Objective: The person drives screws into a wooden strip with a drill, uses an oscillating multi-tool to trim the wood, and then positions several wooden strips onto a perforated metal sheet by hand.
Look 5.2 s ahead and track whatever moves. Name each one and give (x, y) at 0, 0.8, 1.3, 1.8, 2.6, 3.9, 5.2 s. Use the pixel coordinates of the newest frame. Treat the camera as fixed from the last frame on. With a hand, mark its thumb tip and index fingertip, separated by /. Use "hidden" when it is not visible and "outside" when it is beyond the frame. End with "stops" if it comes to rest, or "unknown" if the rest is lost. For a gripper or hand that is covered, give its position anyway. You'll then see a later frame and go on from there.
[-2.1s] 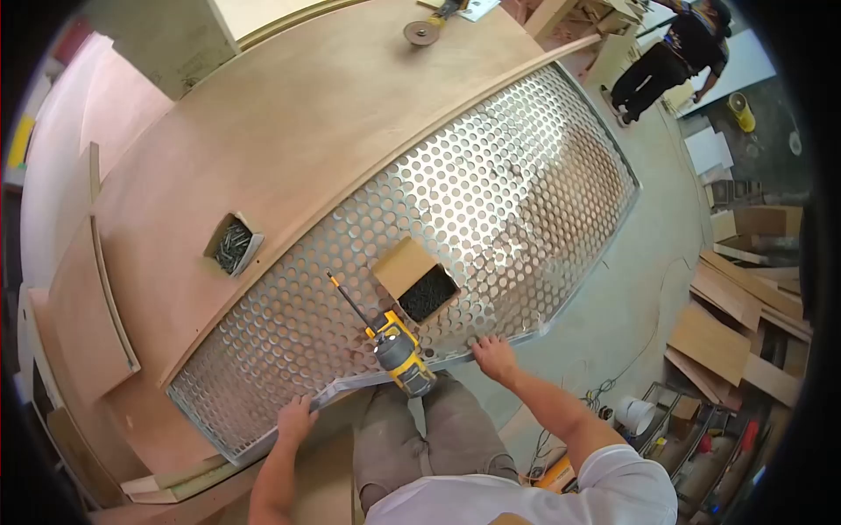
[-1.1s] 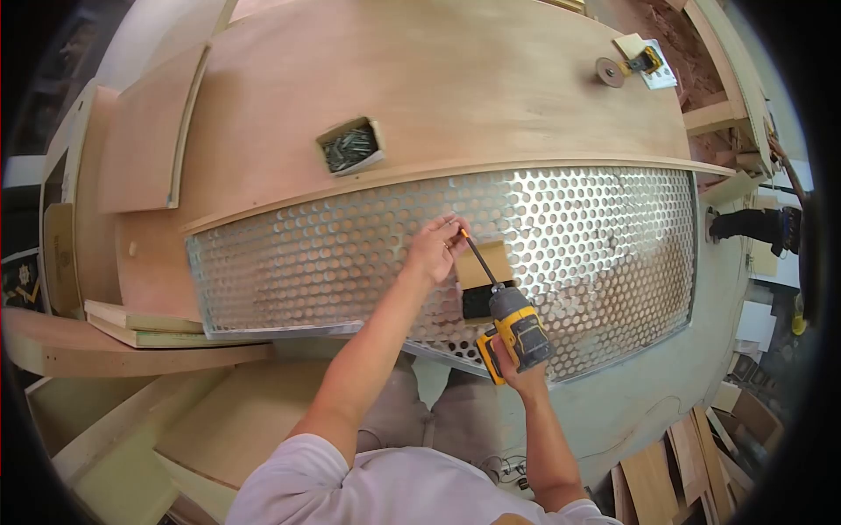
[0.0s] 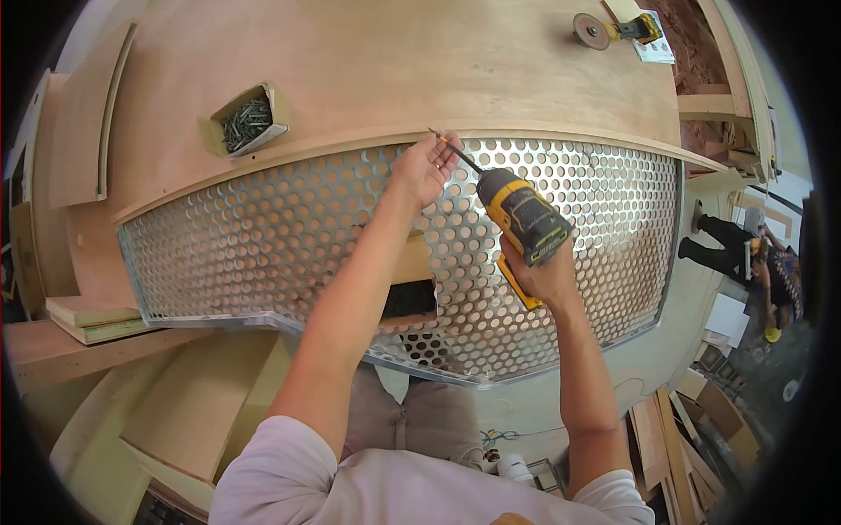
yellow and black cordless drill: (520, 217) (505, 125) (504, 109) (503, 112) (505, 114) (506, 110) (506, 129)
long curved wooden strip: (401, 134) (401, 139) (403, 138) (402, 138) (405, 138) (408, 139) (394, 151)
left hand: (432, 134)/(445, 133) (399, 124)/(395, 127) (403, 146)/(393, 129) (403, 144)/(396, 125) (397, 131)/(401, 124) (406, 140)/(396, 124) (405, 131)/(396, 125)
right hand: (504, 243)/(510, 223) (498, 160)/(508, 154) (495, 150)/(506, 145) (495, 153)/(502, 147) (495, 153)/(501, 141) (497, 147)/(501, 139) (486, 150)/(488, 128)

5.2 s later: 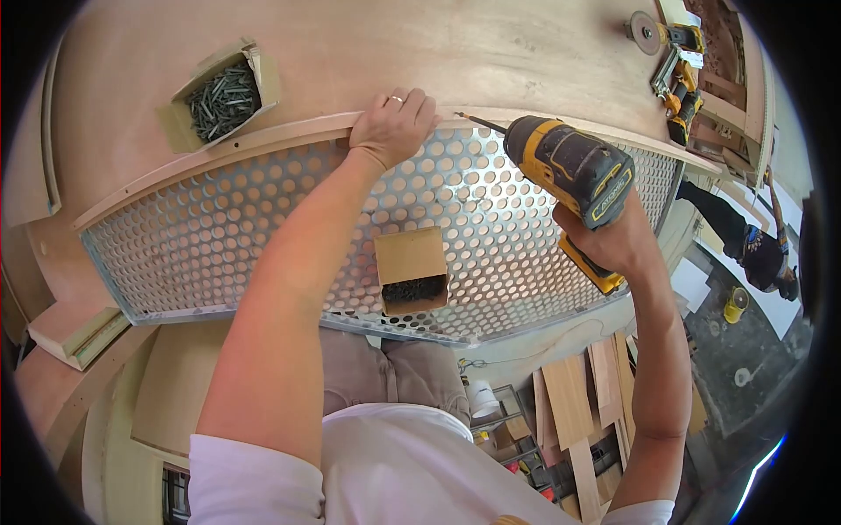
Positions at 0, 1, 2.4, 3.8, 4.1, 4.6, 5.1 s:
yellow and black cordless drill: (568, 168) (559, 167) (565, 177) (569, 293) (553, 275) (534, 266) (562, 294)
long curved wooden strip: (401, 118) (405, 119) (397, 102) (439, 76) stops
left hand: (433, 118)/(423, 108) (435, 117)/(427, 107) (434, 116)/(421, 107) (226, 89)/(219, 84) (219, 79)/(203, 71) (209, 111)/(210, 95) (198, 88)/(202, 84)
right hand: (556, 212)/(559, 179) (553, 211)/(554, 172) (555, 215)/(563, 187) (544, 274)/(541, 272) (533, 267)/(532, 261) (517, 265)/(513, 255) (542, 278)/(542, 274)

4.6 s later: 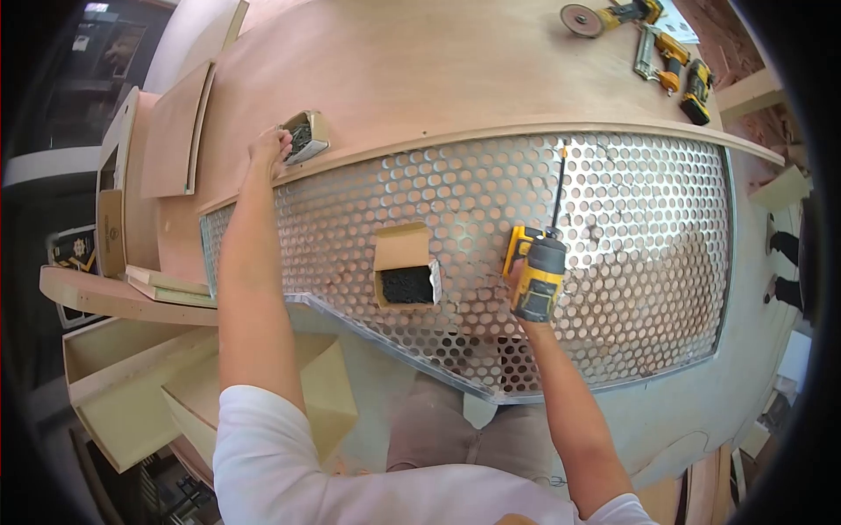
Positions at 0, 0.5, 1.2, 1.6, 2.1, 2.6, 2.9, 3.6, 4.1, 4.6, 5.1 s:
yellow and black cordless drill: (539, 276) (548, 280) (545, 280) (544, 279) (547, 279) (612, 249) (651, 228) (651, 161) (640, 113) (616, 74) (614, 75)
long curved wooden strip: (467, 134) (467, 134) (467, 134) (467, 134) (467, 134) (467, 134) (467, 134) (467, 134) (449, 145) stops
small metal screw: hidden hidden hidden hidden hidden (530, 146) (564, 142) (571, 116) (571, 111) stops
left hand: (279, 132)/(282, 126) (281, 127)/(284, 127) (297, 132)/(297, 133) (292, 138)/(294, 140) (298, 134)/(300, 135) (531, 147)/(539, 147) (562, 143)/(570, 141) (565, 121)/(573, 122) (558, 116)/(553, 116) (549, 130)/(540, 114) (548, 136)/(540, 115)
right hand: (515, 272)/(513, 264) (520, 262)/(521, 259) (517, 259)/(518, 257) (515, 258)/(517, 255) (516, 262)/(523, 251) (590, 266)/(593, 253) (634, 251)/(637, 238) (642, 185)/(642, 170) (641, 144)/(645, 142) (627, 108)/(631, 111) (625, 111)/(631, 114)

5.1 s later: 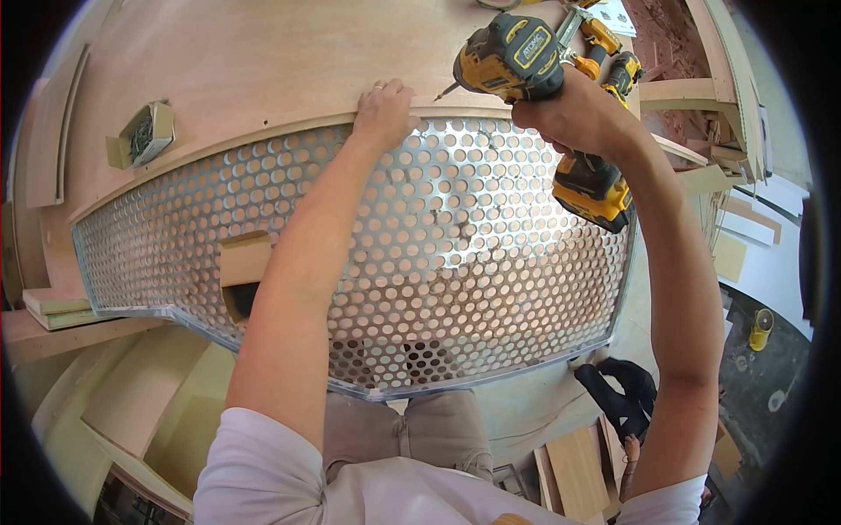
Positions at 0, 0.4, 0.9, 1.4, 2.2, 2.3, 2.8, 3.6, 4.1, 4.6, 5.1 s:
left hand: (416, 122)/(410, 97) (419, 111)/(410, 94) (418, 110)/(413, 96) (415, 103)/(414, 97) (420, 120)/(411, 98) stops
right hand: (519, 114)/(528, 115) (521, 112)/(529, 114) (520, 116)/(526, 111) (520, 117)/(527, 114) (519, 113)/(530, 119) (520, 113)/(530, 116) (522, 111)/(534, 116) (517, 109)/(522, 105) (518, 111)/(527, 110) (515, 108)/(524, 111) (513, 106)/(516, 97)

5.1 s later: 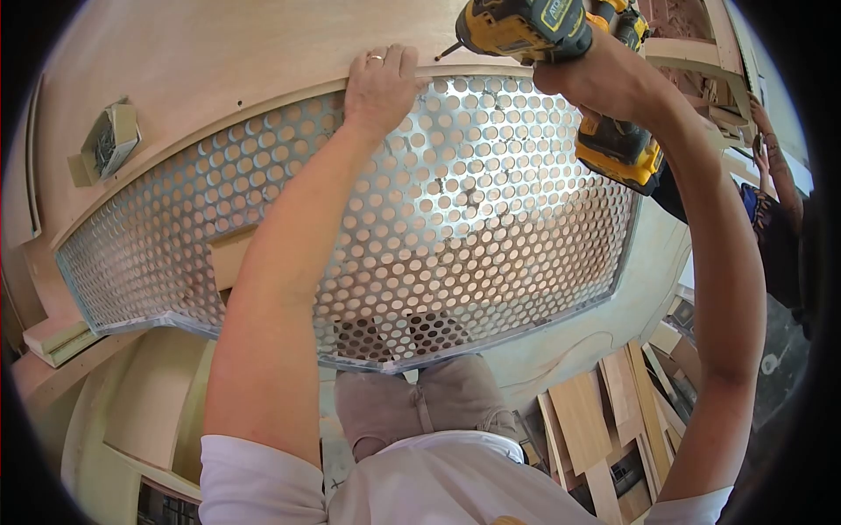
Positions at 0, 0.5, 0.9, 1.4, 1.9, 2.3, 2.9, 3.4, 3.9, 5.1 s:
yellow and black cordless drill: (528, 30) (524, 30) (516, 31) (513, 30) (548, 72) (558, 246) (558, 246) (553, 225) (598, 302) (693, 215)
long curved wooden strip: (294, 96) (294, 96) (292, 97) (291, 98) (300, 83) (320, 66) stops
small metal screw: hidden hidden hidden hidden hidden hidden hidden hidden (543, 216) (678, 144)
left hand: (423, 81)/(406, 53) (423, 82)/(406, 54) (423, 81)/(407, 54) (425, 82)/(405, 55) (418, 80)/(401, 61) (130, 121)/(134, 124) (84, 138)/(85, 137) (287, 163)/(286, 164) (547, 215)/(548, 213) (664, 131)/(667, 134)
right hand: (546, 79)/(545, 66) (542, 79)/(541, 68) (540, 75)/(533, 55) (540, 74)/(532, 51) (560, 112)/(548, 71) (528, 231)/(535, 213) (532, 234)/(534, 218) (510, 217)/(515, 200) (585, 317)/(587, 307) (684, 221)/(688, 210)

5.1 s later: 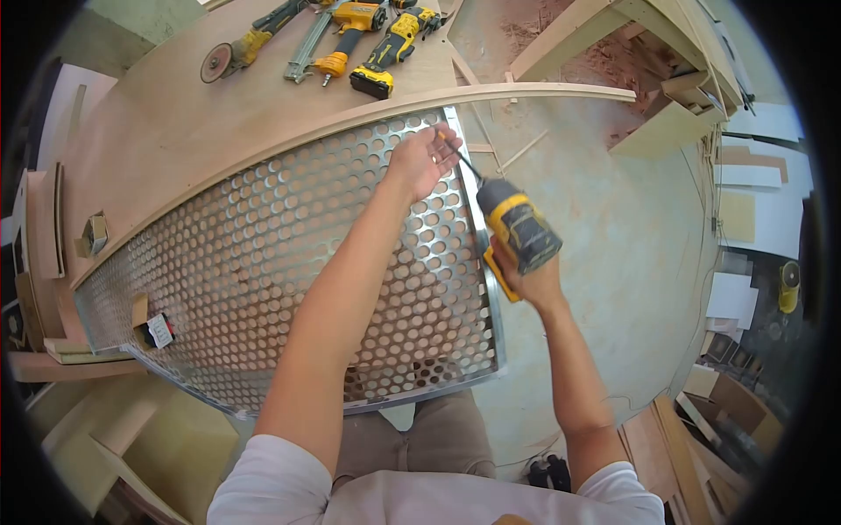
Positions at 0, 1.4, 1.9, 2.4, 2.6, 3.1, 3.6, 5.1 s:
yellow and black cordless drill: (518, 227) (504, 51) (496, 41) (496, 41) (493, 41) (491, 39) stops
small metal screw: (438, 130) (435, 85) (439, 77) stops
left hand: (430, 128)/(445, 128) (439, 93)/(444, 93) (420, 111)/(413, 98) (421, 105)/(411, 99) (419, 102)/(411, 100) (416, 100)/(410, 97) (420, 104)/(411, 97) (423, 110)/(415, 93)
right hand: (494, 243)/(502, 223) (515, 84)/(523, 86) (514, 79)/(515, 76) (509, 75)/(520, 78) (508, 77)/(516, 77) stops

